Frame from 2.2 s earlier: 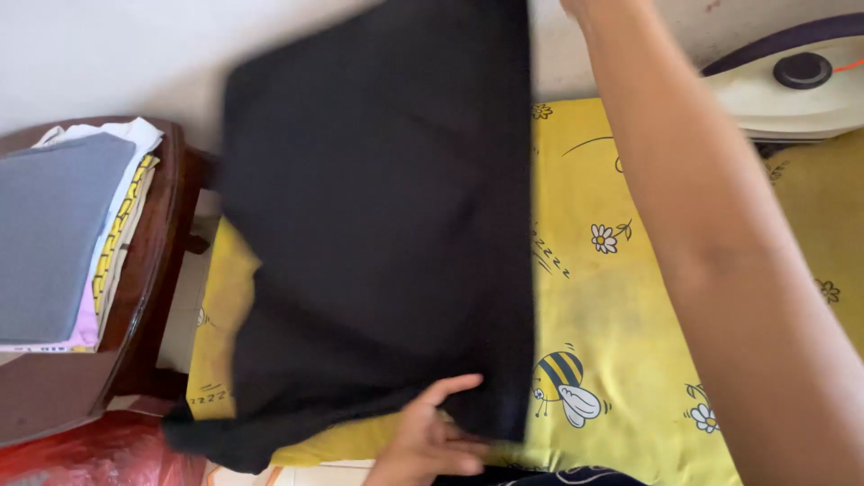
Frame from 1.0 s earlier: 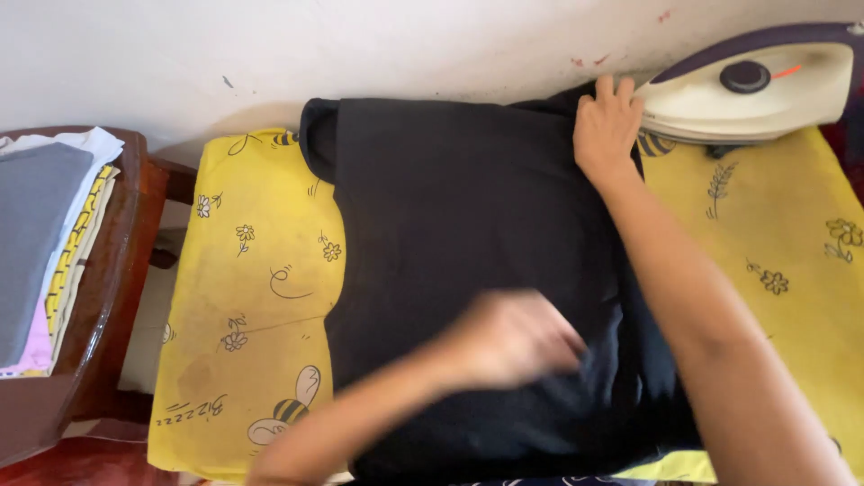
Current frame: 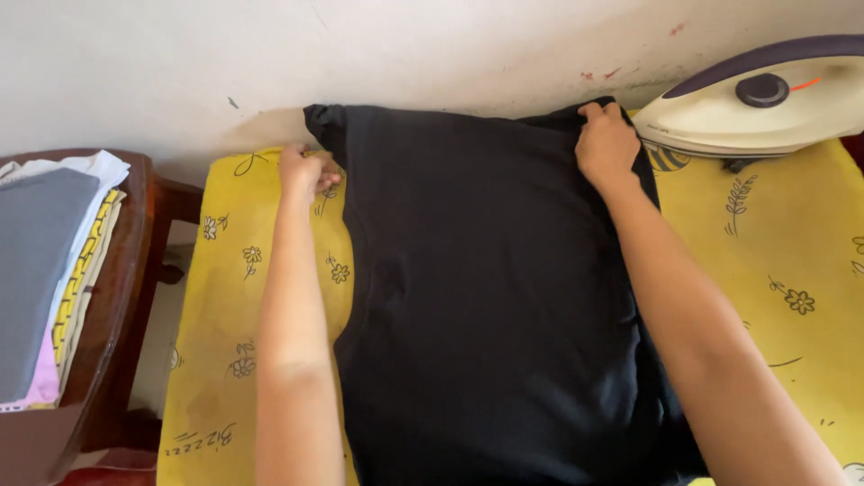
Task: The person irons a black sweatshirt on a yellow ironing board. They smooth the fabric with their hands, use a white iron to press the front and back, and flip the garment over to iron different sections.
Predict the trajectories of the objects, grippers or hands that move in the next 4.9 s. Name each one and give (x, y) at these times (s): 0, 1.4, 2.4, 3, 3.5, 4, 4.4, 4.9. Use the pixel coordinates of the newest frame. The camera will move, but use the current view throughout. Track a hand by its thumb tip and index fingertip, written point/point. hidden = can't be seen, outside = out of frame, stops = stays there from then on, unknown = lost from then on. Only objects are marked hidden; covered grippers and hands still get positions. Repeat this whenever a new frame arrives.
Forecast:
black sweatshirt: (494, 290) (506, 283) (518, 294) (517, 283) (503, 255) (500, 219) (498, 199) (505, 221)
left hand: (325, 157)/(311, 147) (366, 175)/(329, 127) (400, 349)/(384, 306) outside (286, 268)/(302, 215) (363, 303)/(342, 322) (345, 270)/(334, 244) (356, 340)/(338, 310)
right hand: (590, 125)/(583, 115) (560, 126)/(577, 93) (585, 263)/(600, 213) (773, 438)/(737, 422) (718, 304)/(719, 307) (670, 259)/(676, 227) (686, 228)/(690, 212) (678, 267)/(667, 260)

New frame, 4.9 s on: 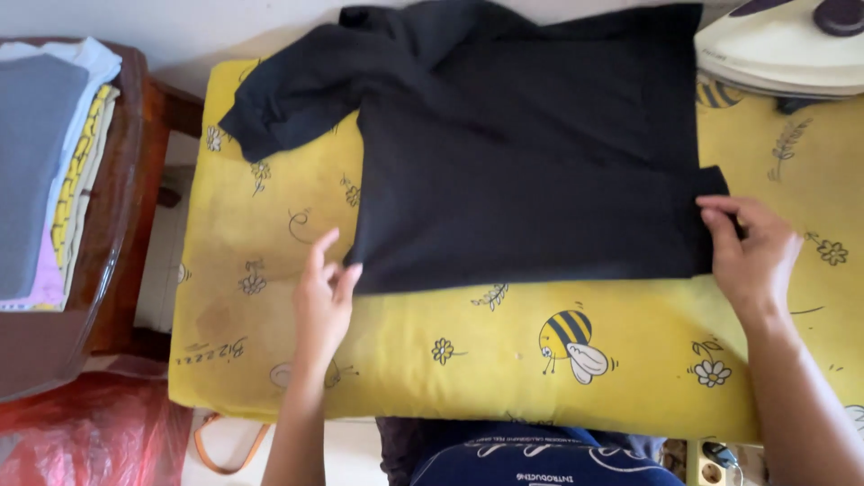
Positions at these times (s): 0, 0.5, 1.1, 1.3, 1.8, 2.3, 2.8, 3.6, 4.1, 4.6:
black sweatshirt: (527, 149) (527, 150) (524, 155) (520, 159) (510, 159) (486, 150) (479, 134) (508, 151) stops
white and purple iron: (803, 47) (803, 47) (803, 47) (803, 47) (815, 37) (664, 107) (373, 242) (481, 267) (648, 252) (841, 110)
left hand: (357, 264)/(339, 232) (389, 266)/(377, 224) (377, 297)/(411, 265) (346, 298)/(395, 263) (346, 293)/(326, 266) (357, 288)/(263, 261) (347, 290)/(267, 260) (415, 255)/(390, 206) (451, 256)/(424, 209) (449, 261)/(422, 213)
right hand: (706, 211)/(696, 203) (693, 212)/(692, 196) (699, 211)/(728, 195) (687, 205)/(714, 219) (834, 6)/outside unknown

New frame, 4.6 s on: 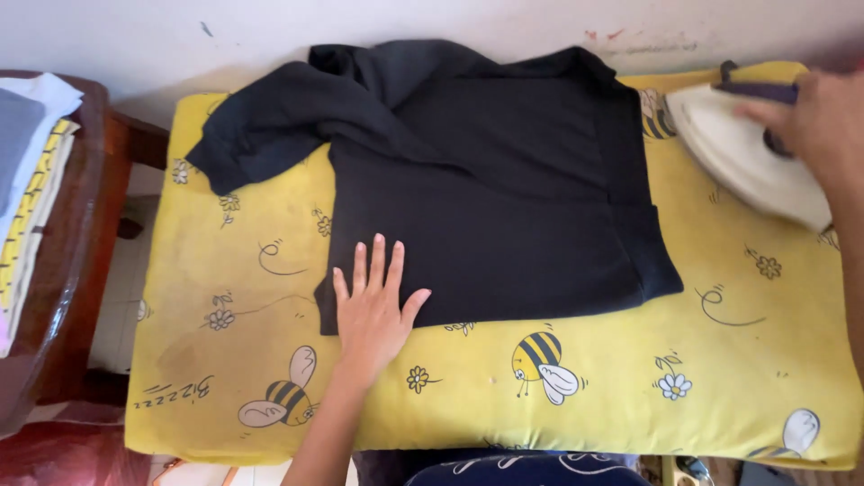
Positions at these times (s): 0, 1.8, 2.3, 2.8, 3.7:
black sweatshirt: (479, 189) (500, 199) (495, 203) (495, 199) (497, 190)
white and purple iron: (763, 149) (771, 103) stops
left hand: (426, 290)/(399, 244) (354, 287)/(357, 254) (349, 298)/(366, 285) (347, 321)/(382, 294) (528, 233)/(520, 198)

